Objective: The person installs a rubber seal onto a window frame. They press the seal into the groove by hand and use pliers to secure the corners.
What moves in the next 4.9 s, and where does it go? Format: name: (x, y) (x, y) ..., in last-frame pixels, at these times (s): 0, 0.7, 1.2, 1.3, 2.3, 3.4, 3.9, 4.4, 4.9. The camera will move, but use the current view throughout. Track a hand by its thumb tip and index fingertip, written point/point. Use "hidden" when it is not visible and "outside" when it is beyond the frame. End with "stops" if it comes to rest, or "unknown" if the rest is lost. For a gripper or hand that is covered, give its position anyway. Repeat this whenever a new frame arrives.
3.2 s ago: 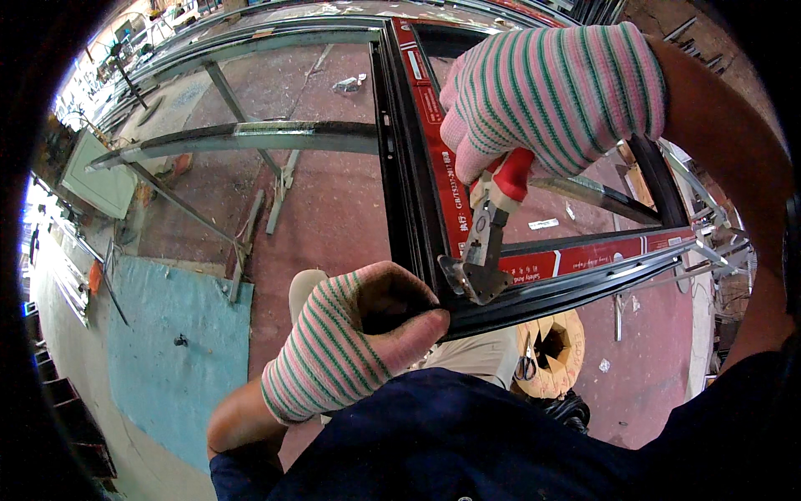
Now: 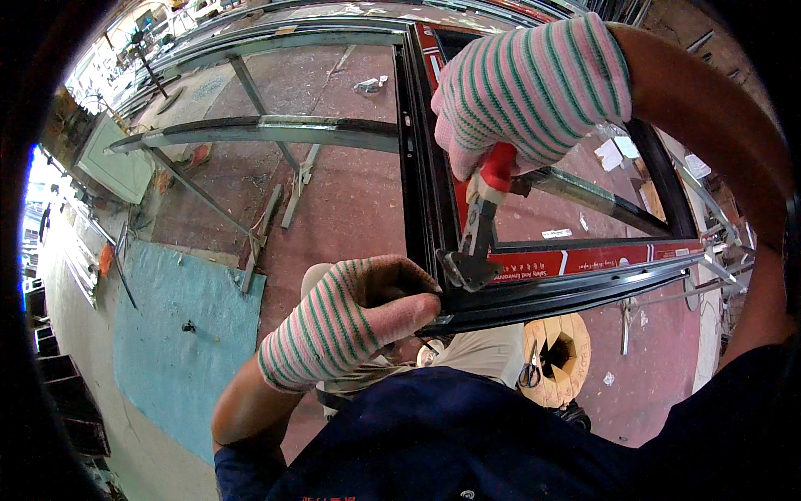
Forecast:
red-handled cutting pliers: (482, 215) (477, 216) (479, 220) (479, 220) (481, 227) (485, 227) (490, 226) stops
right hand: (502, 160)/(478, 170) (501, 165)/(472, 175) (511, 175)/(473, 181) (504, 172)/(472, 183) (484, 176)/(470, 181) (526, 182)/(487, 182) (510, 176)/(485, 185) (512, 180)/(496, 183) (498, 185)/(479, 188)

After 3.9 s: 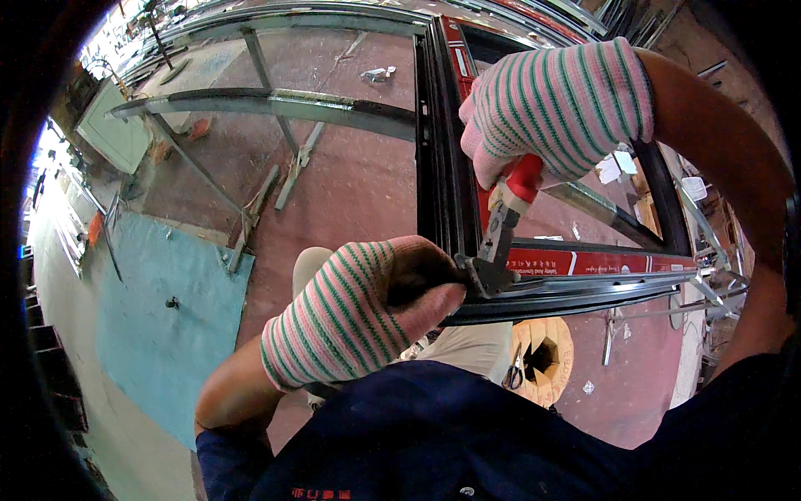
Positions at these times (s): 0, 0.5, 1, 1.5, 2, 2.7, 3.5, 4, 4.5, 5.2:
red-handled cutting pliers: (504, 222) (507, 223) (508, 224) (510, 226) (512, 229) (511, 219) (525, 223) (553, 244) (556, 228) (563, 170)
black rubber seal strip: (463, 283) (465, 284) (465, 283) (466, 281) (467, 283) (466, 279) (485, 283) (498, 287) (497, 296) (455, 292)
left hand: (454, 299)/(451, 285) (457, 301)/(454, 287) (458, 300)/(454, 286) (457, 294)/(455, 291) (460, 294)/(460, 289) (462, 290)/(460, 286) (479, 296)/(469, 284) (494, 301)/(495, 303) (496, 310)/(496, 308) (450, 308)/(449, 293)
right hand: (529, 175)/(503, 181) (530, 179)/(514, 181) (518, 182)/(498, 183) (541, 177)/(524, 167) (503, 162)/(513, 149) (515, 160)/(518, 143) (531, 163)/(535, 150) (573, 178)/(577, 162) (587, 182)/(579, 161) (590, 228)/(604, 196)

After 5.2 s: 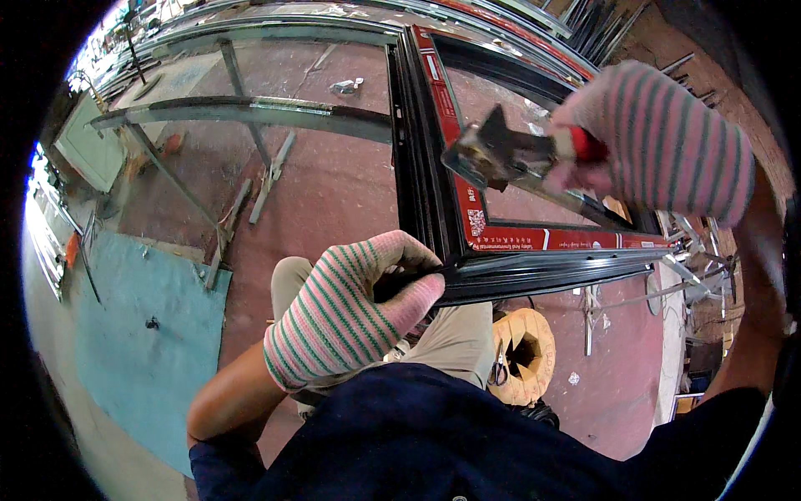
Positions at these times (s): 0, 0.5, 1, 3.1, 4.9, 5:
red-handled cutting pliers: (532, 152) (561, 340) (530, 340) (501, 396) (513, 379) (513, 379)
black rubber seal strip: (442, 271) (441, 255) (448, 251) (426, 300) (457, 262) (458, 265)
left hand: (439, 285)/(435, 273) (431, 264)/(426, 262) (438, 258)/(439, 248) (344, 228)/(341, 185) (445, 276)/(437, 256) (443, 278)/(435, 260)
right hand: (560, 200)/(571, 171) (564, 368)/(571, 349) (524, 344)/(531, 338) (499, 392)/(500, 397) (477, 286)/(501, 210) (477, 284)/(502, 211)

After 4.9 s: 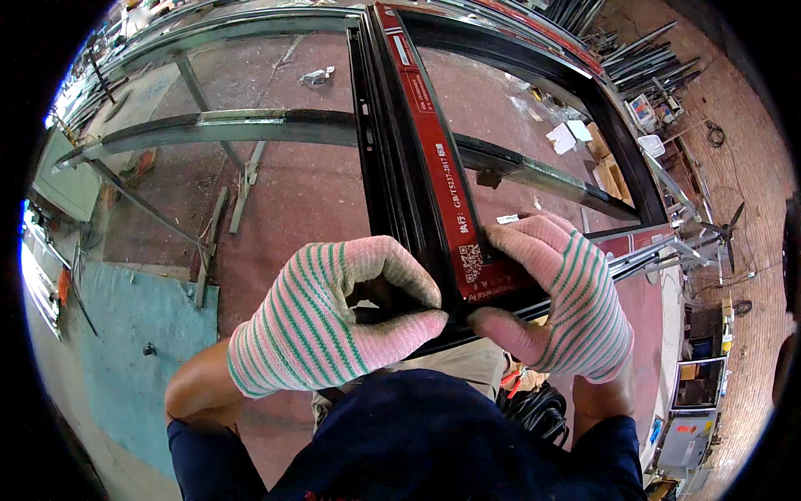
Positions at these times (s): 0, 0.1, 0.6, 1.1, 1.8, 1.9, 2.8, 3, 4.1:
black rubber seal strip: (446, 312) (447, 313) (453, 313) (452, 309) (452, 306) (455, 304) (457, 301) (457, 301) (500, 296)
left hand: (432, 329)/(420, 307) (430, 330)/(418, 311) (439, 331)/(427, 309) (439, 324)/(421, 308) (438, 320)/(427, 299) (442, 320)/(429, 297) (459, 310)/(431, 294) (458, 315)/(432, 295) (485, 296)/(515, 216)
right hand: (472, 330)/(497, 235) (472, 327)/(499, 237) (478, 323)/(497, 249) (475, 321)/(495, 245) (474, 315)/(495, 253) (475, 310)/(495, 250) (500, 299)/(492, 231) (507, 298)/(496, 229) (548, 259)/(534, 224)

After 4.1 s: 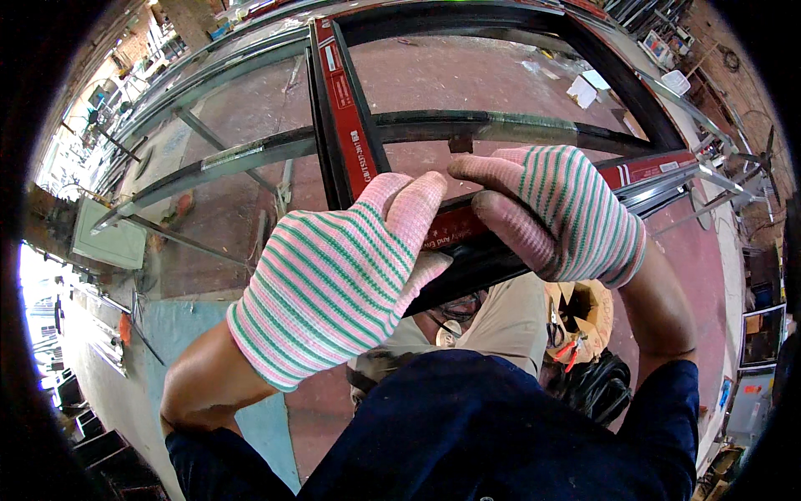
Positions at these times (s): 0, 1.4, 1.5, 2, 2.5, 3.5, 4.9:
black rubber seal strip: (444, 257) (415, 268) (421, 265) (441, 275) (432, 281) (416, 278) (416, 273)
left hand: (435, 259)/(437, 172) (362, 285)/(351, 283) (367, 280)/(358, 279) (373, 286)/(361, 283) (370, 287)/(359, 278) (368, 282)/(357, 273) (338, 285)/(356, 266)
right hand: (482, 207)/(472, 175) (434, 276)/(437, 187) (433, 275)/(432, 192) (426, 289)/(427, 219) (437, 289)/(426, 204) (445, 268)/(454, 210) (480, 255)/(481, 181)

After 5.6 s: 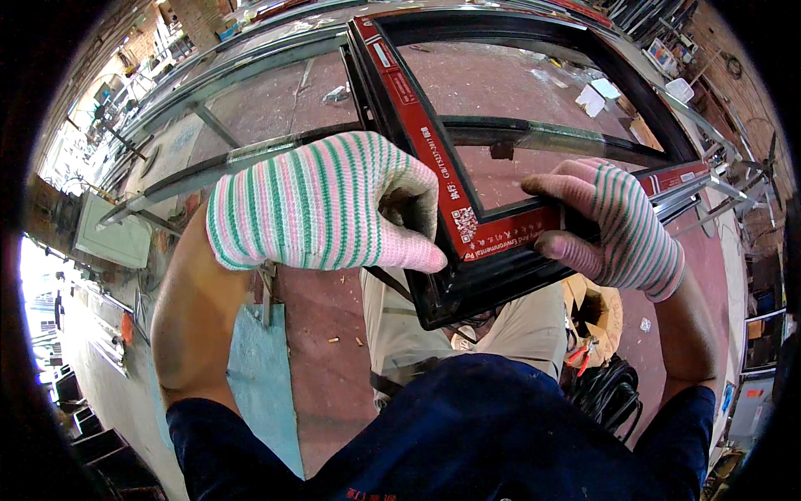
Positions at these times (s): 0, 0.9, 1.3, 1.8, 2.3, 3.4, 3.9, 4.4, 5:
black window frame with red tape: (516, 135) (513, 132) (514, 127) (505, 102) (534, 120) (528, 116) (511, 116) (510, 119) (517, 115)
black rubber seal strip: (444, 269) (616, 277) stops
left hand: (427, 269)/(419, 246) (439, 253)/(462, 161) (463, 265)/(489, 173) (553, 267)/(520, 184) (567, 269)/(575, 204) (559, 269)/(571, 197) (559, 272)/(558, 202) (566, 279)/(575, 205) (581, 276)/(575, 209)
right hand: (542, 255)/(540, 186) (506, 296)/(509, 190) (537, 279)/(539, 198) (585, 248)/(577, 169) (640, 280)/(628, 226) (585, 312)/(600, 256) (595, 314)/(602, 252) (590, 314)/(604, 253) (582, 307)/(613, 258)

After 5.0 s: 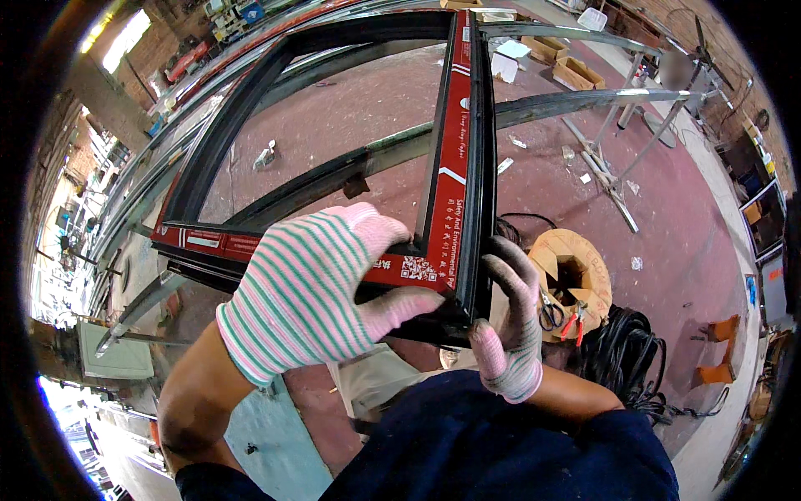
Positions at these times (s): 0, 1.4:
left hand: (424, 308)/(396, 238) (313, 320)/(302, 295)
right hand: (468, 326)/(492, 259) (456, 362)/(496, 269)

